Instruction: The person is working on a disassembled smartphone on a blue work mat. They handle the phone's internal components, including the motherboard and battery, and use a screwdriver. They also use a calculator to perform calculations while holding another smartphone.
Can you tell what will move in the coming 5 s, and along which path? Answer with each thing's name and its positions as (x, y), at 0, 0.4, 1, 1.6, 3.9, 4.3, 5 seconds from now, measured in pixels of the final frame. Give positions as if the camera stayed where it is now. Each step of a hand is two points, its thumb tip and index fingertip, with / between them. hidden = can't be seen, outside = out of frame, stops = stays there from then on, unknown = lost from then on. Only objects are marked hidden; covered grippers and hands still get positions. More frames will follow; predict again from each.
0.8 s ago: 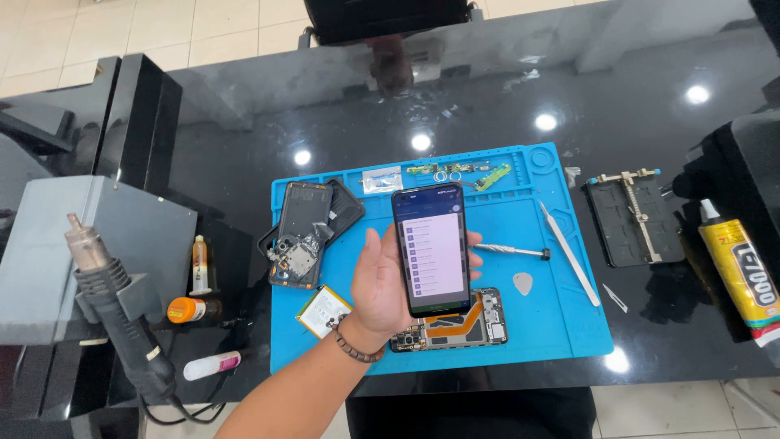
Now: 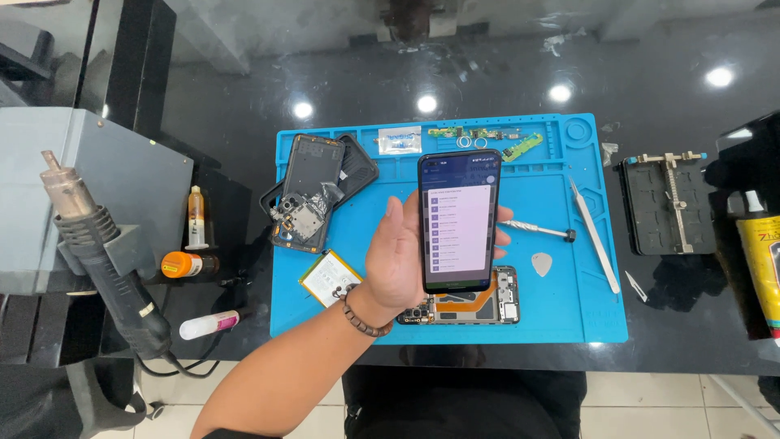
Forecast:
black smartphone with lit screen: (459, 221) (453, 216) (447, 199) (489, 199) hidden hidden hidden
left hand: (396, 202)/(483, 187) (387, 197)/(469, 174) (384, 208)/(464, 160) (391, 211)/(450, 143) (460, 292)/(459, 224) (437, 331)/(445, 256) (432, 326)/(428, 276)

